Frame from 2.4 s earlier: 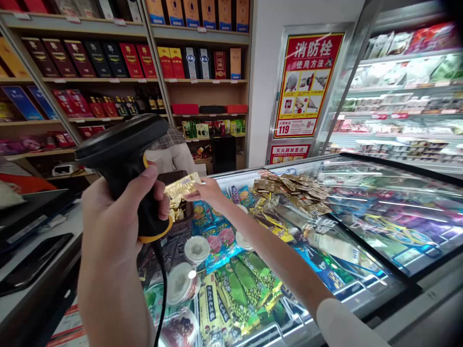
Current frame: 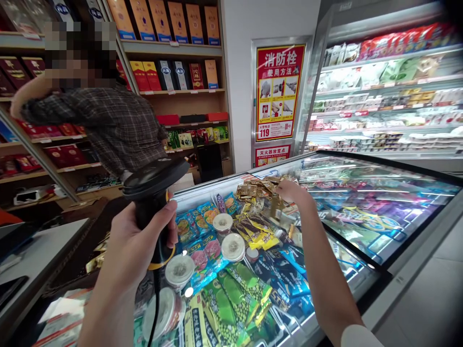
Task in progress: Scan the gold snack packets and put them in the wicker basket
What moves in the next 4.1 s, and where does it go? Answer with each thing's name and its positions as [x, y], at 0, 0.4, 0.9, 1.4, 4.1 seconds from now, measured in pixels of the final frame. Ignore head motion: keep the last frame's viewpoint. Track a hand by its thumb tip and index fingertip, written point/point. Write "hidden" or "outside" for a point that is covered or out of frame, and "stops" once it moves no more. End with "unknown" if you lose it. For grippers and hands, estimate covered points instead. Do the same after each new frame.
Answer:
black handheld barcode scanner: [156, 202] [167, 202] [174, 204] [187, 208] [161, 209]
gold snack packet: hidden [238, 192] [230, 180] [233, 171] hidden
left hand: [179, 203]/[167, 209] [190, 203]/[179, 210] [196, 204]/[186, 212] [205, 213]/[194, 225] [189, 212]/[173, 221]
right hand: [274, 190]/[278, 197] [244, 193]/[248, 196] [240, 181]/[244, 185] [241, 171]/[247, 176] [289, 203]/[292, 197]

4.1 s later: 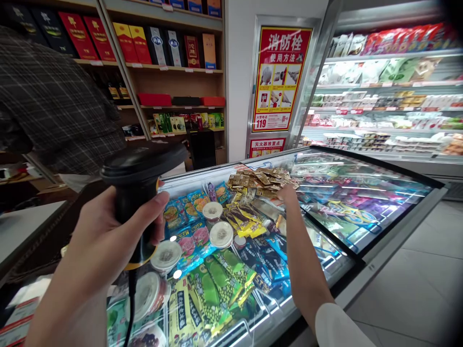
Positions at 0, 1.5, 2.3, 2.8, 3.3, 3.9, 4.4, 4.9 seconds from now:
black handheld barcode scanner: [139, 193] [172, 191] [27, 195] [23, 196] [75, 189] [103, 186] [104, 189] [114, 190]
gold snack packet: hidden [211, 163] [203, 226] hidden hidden hidden hidden hidden
left hand: [171, 197]/[154, 206] [195, 196]/[183, 204] [83, 188]/[57, 199] [86, 190]/[64, 208] [115, 187]/[101, 199] [136, 191]/[126, 196] [144, 188]/[135, 200] [148, 190]/[142, 196]
right hand: [279, 195]/[282, 189] [214, 166]/[220, 168] [204, 219]/[210, 219] [170, 212]/[169, 215] [259, 185]/[274, 181] [270, 190]/[275, 189] [268, 190]/[278, 188] [259, 195]/[268, 194]

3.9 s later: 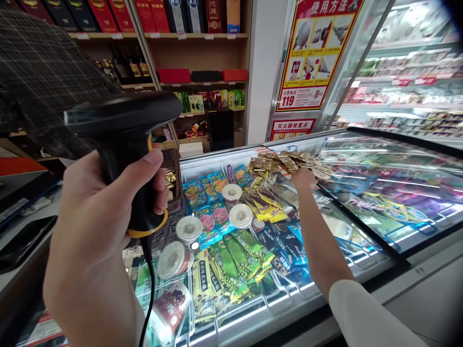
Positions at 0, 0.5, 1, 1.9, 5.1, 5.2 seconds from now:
black handheld barcode scanner: [132, 149] [134, 151] [144, 155] [211, 169] [168, 164] [172, 164]
left hand: [165, 158]/[156, 163] [173, 155]/[165, 167] [178, 157]/[171, 164] [229, 169]/[221, 177] [199, 165]/[182, 183] [202, 166]/[184, 183]
right hand: [295, 174]/[300, 174] [292, 174]/[304, 172] [281, 179]/[292, 179] [260, 138]/[265, 145] [269, 135]/[275, 142] [266, 135]/[272, 142]

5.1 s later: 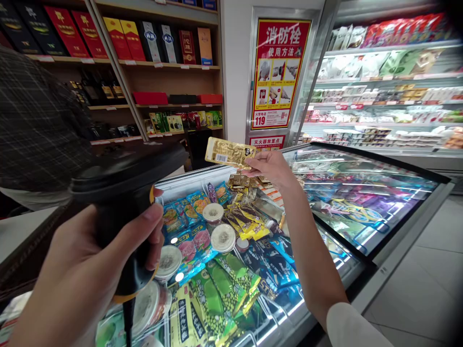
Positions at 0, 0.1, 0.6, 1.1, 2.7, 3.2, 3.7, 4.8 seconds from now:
black handheld barcode scanner: [127, 207] [131, 206] [165, 208] [172, 202] [53, 207] [78, 205] [139, 197] [172, 197]
gold snack packet: hidden hidden hidden hidden hidden hidden [263, 164] [222, 157]
left hand: [162, 204]/[145, 224] [166, 205]/[148, 224] [192, 210]/[183, 220] [193, 217]/[183, 236] [101, 197]/[85, 222] [128, 197]/[114, 227] [167, 204]/[156, 219] [194, 200]/[185, 219]
right hand: [241, 160]/[247, 164] [238, 160]/[245, 165] [240, 154]/[244, 161] [241, 153]/[245, 159] [245, 187]/[251, 179] unknown

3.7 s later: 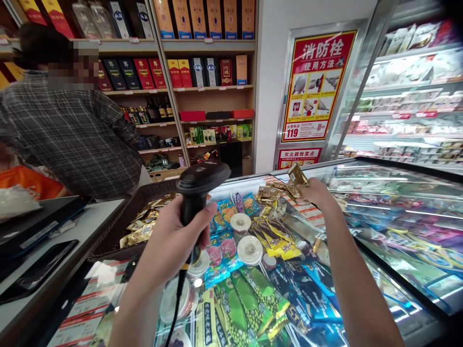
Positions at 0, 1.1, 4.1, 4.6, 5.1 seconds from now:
black handheld barcode scanner: [198, 198] [220, 201] hidden hidden [158, 195]
gold snack packet: [297, 177] [257, 169] hidden hidden hidden
left hand: [218, 205]/[207, 217] [238, 205]/[227, 220] unknown
right hand: [296, 188]/[299, 188] [267, 167]/[275, 174] unknown

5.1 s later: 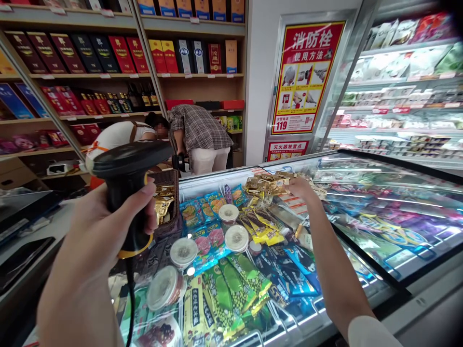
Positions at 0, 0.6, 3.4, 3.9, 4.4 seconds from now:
black handheld barcode scanner: [130, 186] [208, 193] hidden [138, 190] [163, 189]
left hand: [163, 188]/[152, 203] [225, 198]/[215, 211] unknown
right hand: [283, 187]/[290, 192] [251, 170]/[259, 173] [291, 192]/[295, 191] [292, 192]/[301, 194] [305, 192]/[308, 193]

